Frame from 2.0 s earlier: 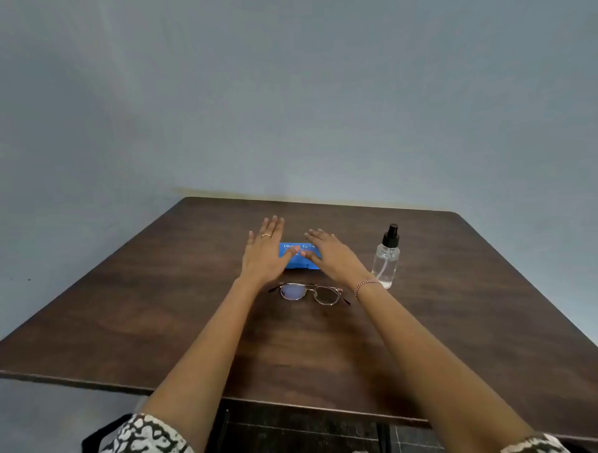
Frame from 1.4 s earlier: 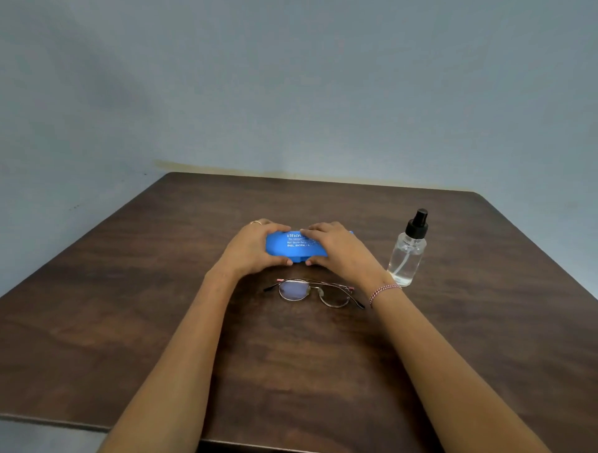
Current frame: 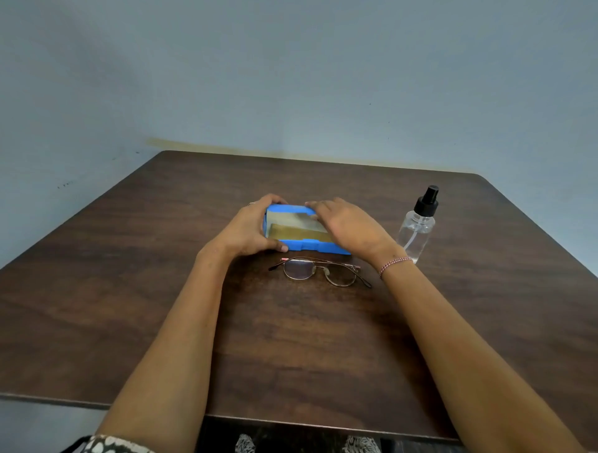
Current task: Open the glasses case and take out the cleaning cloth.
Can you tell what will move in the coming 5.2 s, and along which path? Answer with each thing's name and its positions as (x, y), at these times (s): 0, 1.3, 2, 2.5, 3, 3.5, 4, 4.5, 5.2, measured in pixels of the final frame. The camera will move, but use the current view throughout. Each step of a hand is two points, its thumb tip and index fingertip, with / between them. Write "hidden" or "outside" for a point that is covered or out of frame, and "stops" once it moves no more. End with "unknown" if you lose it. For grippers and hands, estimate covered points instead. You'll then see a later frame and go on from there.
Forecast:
yellow cleaning cloth: (299, 234) (299, 234) (299, 234) (299, 234) (299, 234) (299, 234) (321, 224) (319, 222) (313, 205)
left hand: (288, 248)/(287, 207) (266, 243)/(257, 198) (277, 244)/(272, 201) (279, 215)/(271, 208) (292, 216)/(301, 217) (289, 218)/(298, 215) (305, 219)/(312, 213) (308, 214)/(312, 215) (305, 195)/(308, 192)
right hand: (316, 219)/(305, 198) (343, 199)/(350, 206) (347, 191)/(358, 198) (335, 210)/(339, 208) (331, 225)/(336, 221) (335, 227)/(337, 222) (328, 216)/(327, 215) (327, 226)/(327, 220) (321, 210)/(324, 200)

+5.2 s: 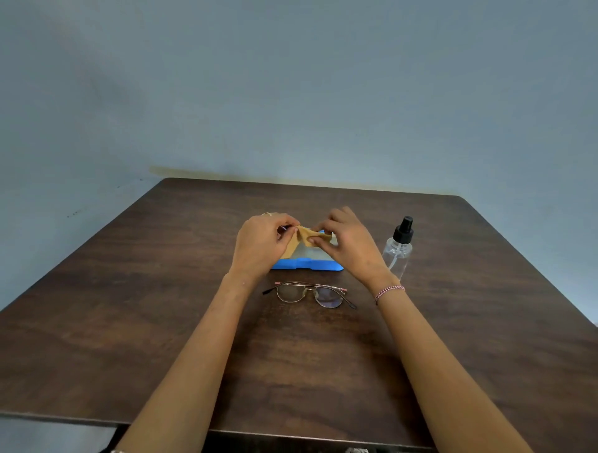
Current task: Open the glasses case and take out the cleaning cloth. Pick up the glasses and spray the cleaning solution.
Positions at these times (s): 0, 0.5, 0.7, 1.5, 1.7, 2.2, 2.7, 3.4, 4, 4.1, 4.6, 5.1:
yellow cleaning cloth: (301, 238) (294, 236) (293, 236) (284, 288) (278, 310) (260, 346) (258, 344) (263, 344) stops
metal-framed glasses: (309, 293) (309, 293) (309, 293) (309, 293) (309, 293) (309, 293) (309, 293) (308, 293) (309, 289) (309, 289) (313, 291) (327, 292)
left hand: (295, 226)/(298, 223) (283, 219)/(284, 216) (275, 217)/(278, 216) (266, 259)/(274, 255) (264, 282)/(279, 271) (260, 341)/(263, 307) (260, 339)/(260, 310) (288, 291)/(283, 275) (271, 269)/(280, 271) (271, 274)/(279, 277) (280, 280)/(286, 281) (294, 289)/(301, 286)
right hand: (309, 238)/(312, 229) (307, 231)/(306, 226) (307, 241)/(298, 232) (293, 275)/(293, 282) (281, 306)/(282, 296) (269, 340)/(269, 317) (267, 341)/(270, 313) (299, 303)/(299, 284) (340, 282)/(334, 278) (338, 284)/(332, 278) (341, 285)/(332, 283) (364, 285)/(359, 282)

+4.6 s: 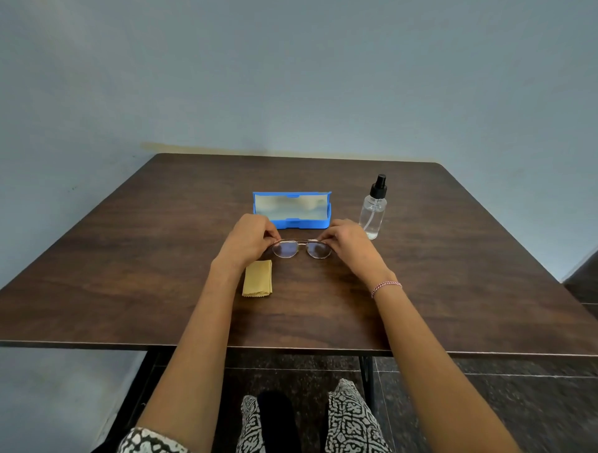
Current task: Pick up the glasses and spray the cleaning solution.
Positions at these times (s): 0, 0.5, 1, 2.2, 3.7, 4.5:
metal-framed glasses: (302, 248) (314, 245) (319, 247) (335, 245) (341, 213) (339, 214)
clear spray bottle with black nozzle: (374, 209) (374, 209) (374, 209) (374, 209) (401, 218) (374, 226)
left hand: (272, 236)/(278, 237) (284, 242)/(290, 240) (296, 237)/(294, 234) (304, 239)/(301, 231) (314, 221)/(308, 219) (312, 220)/(306, 216)
right hand: (326, 238)/(318, 238) (345, 235)/(340, 233) (357, 233)/(354, 231) (371, 233)/(370, 227) (390, 202)/(411, 171) (361, 223)/(372, 189)

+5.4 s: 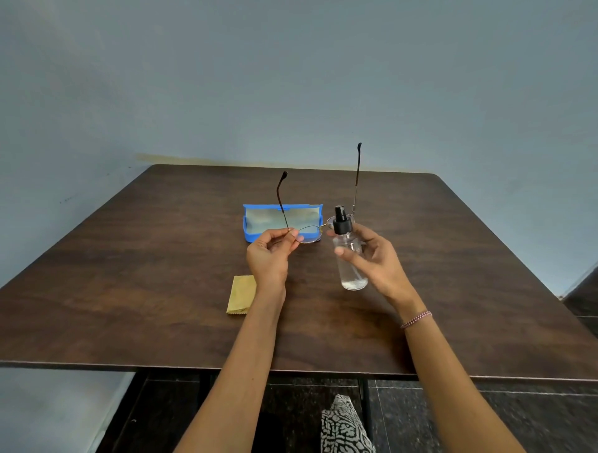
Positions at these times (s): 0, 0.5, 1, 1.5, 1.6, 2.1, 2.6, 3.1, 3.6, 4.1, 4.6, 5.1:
clear spray bottle with black nozzle: (348, 251) (364, 252) (350, 248) (357, 253) (354, 254) (344, 256) (344, 257) (344, 256) (351, 250) (362, 248) (358, 246) (366, 247)
right hand: (335, 252)/(334, 228) (342, 248)/(356, 199) (344, 239)/(358, 202) (338, 242)/(350, 202) (337, 247)/(344, 206) (332, 258)/(327, 221) (332, 258)/(326, 224) (332, 259)/(328, 225) (336, 250)/(339, 215) (350, 249)/(354, 217) (348, 246)/(349, 211) (354, 244)/(360, 213)

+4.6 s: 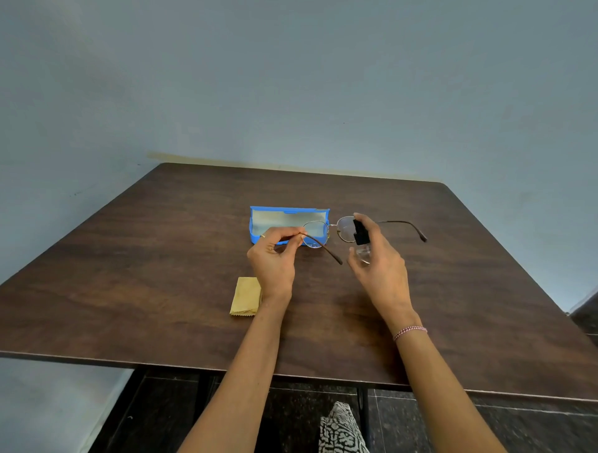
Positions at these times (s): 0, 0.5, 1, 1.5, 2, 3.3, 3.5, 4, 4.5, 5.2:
metal-framed glasses: (333, 229) (334, 232) (327, 226) (333, 231) (336, 240) (334, 260) (335, 260) (341, 261) (332, 258) (275, 235)
clear spray bottle with black nozzle: (364, 252) (372, 254) (367, 255) (356, 258) (371, 253) (389, 223) stops
left hand: (301, 236)/(303, 227) (303, 237)/(303, 228) (297, 235)/(294, 228) (303, 235)/(297, 232) (305, 241)/(300, 238) (306, 252)/(303, 246) (306, 252)/(302, 245) (312, 255)/(307, 249) (302, 253)/(300, 250) (245, 233)/(243, 230)
right hand: (354, 252)/(357, 217) (360, 250)/(368, 220) (359, 255)/(360, 221) (343, 258)/(341, 222) (345, 250)/(373, 211) (385, 225)/(407, 201) (401, 240)/(400, 229) (378, 252)/(374, 248) (372, 248)/(373, 238) (236, 299)/(246, 274)

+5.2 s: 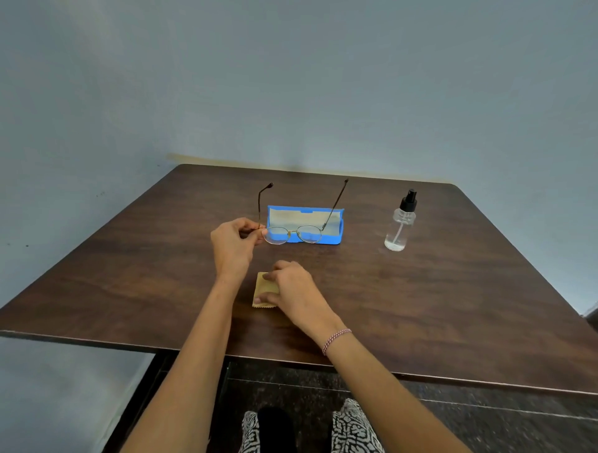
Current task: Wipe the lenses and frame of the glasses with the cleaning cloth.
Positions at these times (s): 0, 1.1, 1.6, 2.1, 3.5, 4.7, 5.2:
yellow cleaning cloth: (265, 290) (318, 235) (319, 237) (320, 237) (322, 239) (324, 242) (309, 234)
metal-framed glasses: (292, 233) (338, 242) (340, 239) (338, 231) (343, 225) (345, 226) (335, 220)
left hand: (264, 230)/(262, 227) (310, 239)/(309, 237) (307, 238)/(306, 234) (305, 240)/(306, 234) (307, 236)/(306, 228) (314, 216)/(338, 213) (304, 218)/(327, 211)
right hand: (256, 292)/(265, 269) (325, 245)/(320, 231) (332, 258)/(321, 236) (321, 248)/(323, 237) (332, 248)/(324, 237) (329, 245)/(328, 238) (322, 245)/(315, 226)

